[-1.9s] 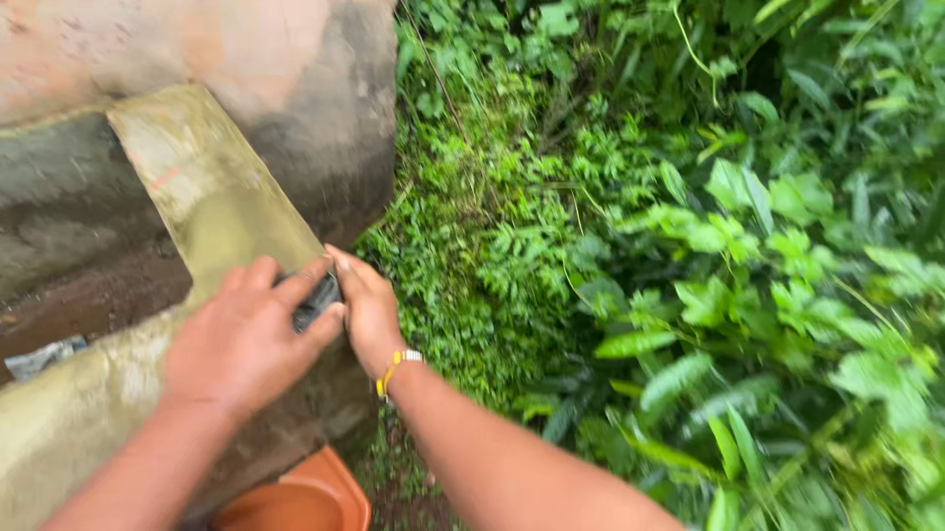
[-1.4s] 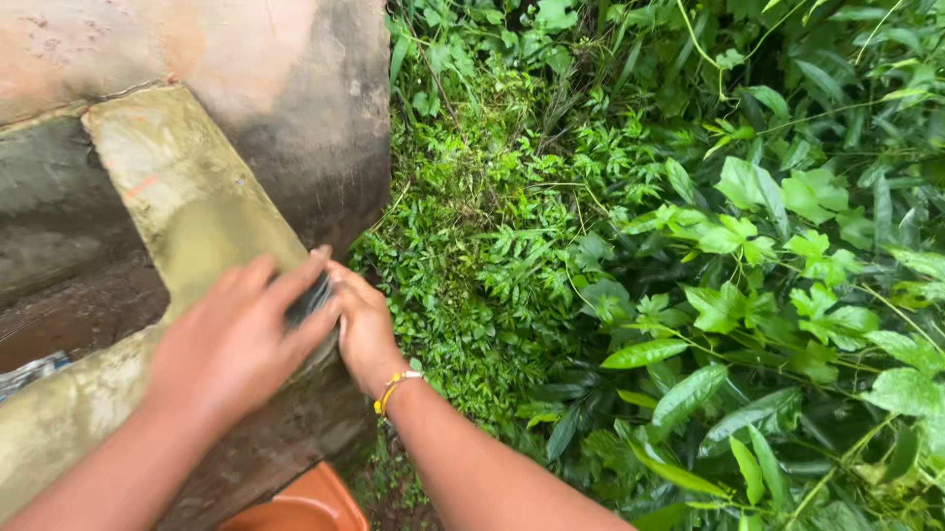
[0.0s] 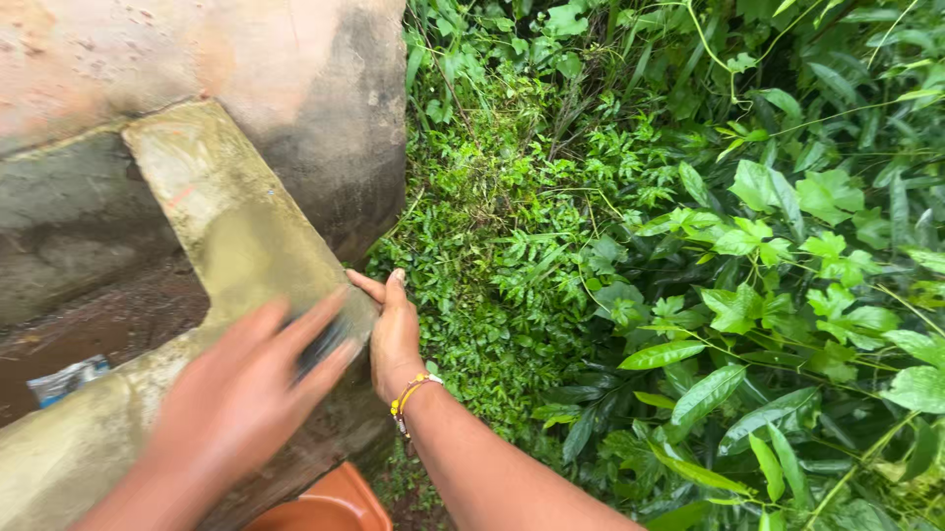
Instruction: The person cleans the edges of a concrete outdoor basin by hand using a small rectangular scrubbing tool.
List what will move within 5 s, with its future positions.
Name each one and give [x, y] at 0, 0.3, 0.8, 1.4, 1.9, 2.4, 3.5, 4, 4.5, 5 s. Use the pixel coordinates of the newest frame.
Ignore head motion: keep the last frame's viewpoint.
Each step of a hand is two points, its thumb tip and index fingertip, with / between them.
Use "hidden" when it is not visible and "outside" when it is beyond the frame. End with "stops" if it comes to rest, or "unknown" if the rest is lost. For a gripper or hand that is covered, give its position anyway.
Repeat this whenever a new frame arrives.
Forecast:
dark gray scrubbing brush: [313, 351] [318, 349] [253, 440] [200, 432] [208, 453] [286, 378] [328, 323] [356, 283] [363, 269] [342, 318]
left hand: [339, 362]/[327, 295] [337, 363]/[328, 303] [312, 420]/[314, 346] [300, 405]/[297, 341] [255, 440]/[256, 366] [312, 381]/[308, 323] [354, 312]/[346, 268] [377, 278]/[367, 235] [378, 269]/[363, 231] [359, 323]/[348, 278]
right hand: [400, 274]/[346, 276] [398, 278]/[348, 281] [402, 283]/[353, 287] [399, 279]/[350, 285] [415, 286]/[357, 287] [417, 284]/[356, 282] [420, 286]/[382, 272] [416, 289]/[377, 281] [413, 290]/[374, 275] [410, 293]/[382, 278]

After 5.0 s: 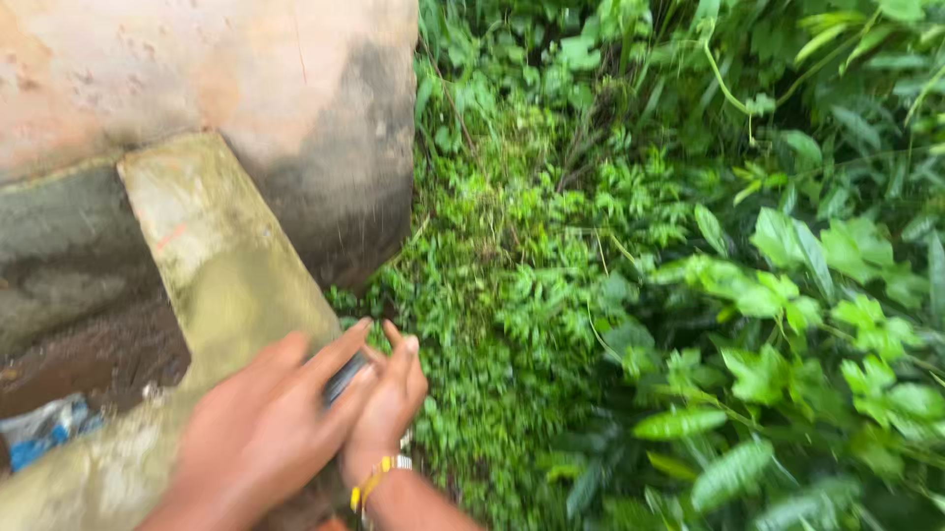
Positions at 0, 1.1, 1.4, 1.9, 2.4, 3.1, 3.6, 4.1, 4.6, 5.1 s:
dark gray scrubbing brush: [338, 383] [286, 443] [340, 342] [380, 317] [314, 391] [261, 418] [202, 373] [227, 370] [232, 365] [233, 375]
left hand: [355, 390]/[346, 338] [315, 439]/[305, 373] [360, 354]/[349, 311] [401, 316]/[387, 273] [360, 366]/[355, 314] [276, 290]/[271, 311] [229, 385]/[184, 331] [264, 387]/[212, 325] [268, 381]/[231, 307] [267, 387]/[224, 324]
right hand: [411, 348]/[382, 329] [412, 346]/[378, 332] [405, 327]/[376, 319] [409, 337]/[375, 329] [406, 343]/[375, 331] [306, 362]/[312, 342] [377, 319]/[358, 325] [321, 310]/[337, 323] [319, 312]/[326, 315] [291, 327]/[333, 310]

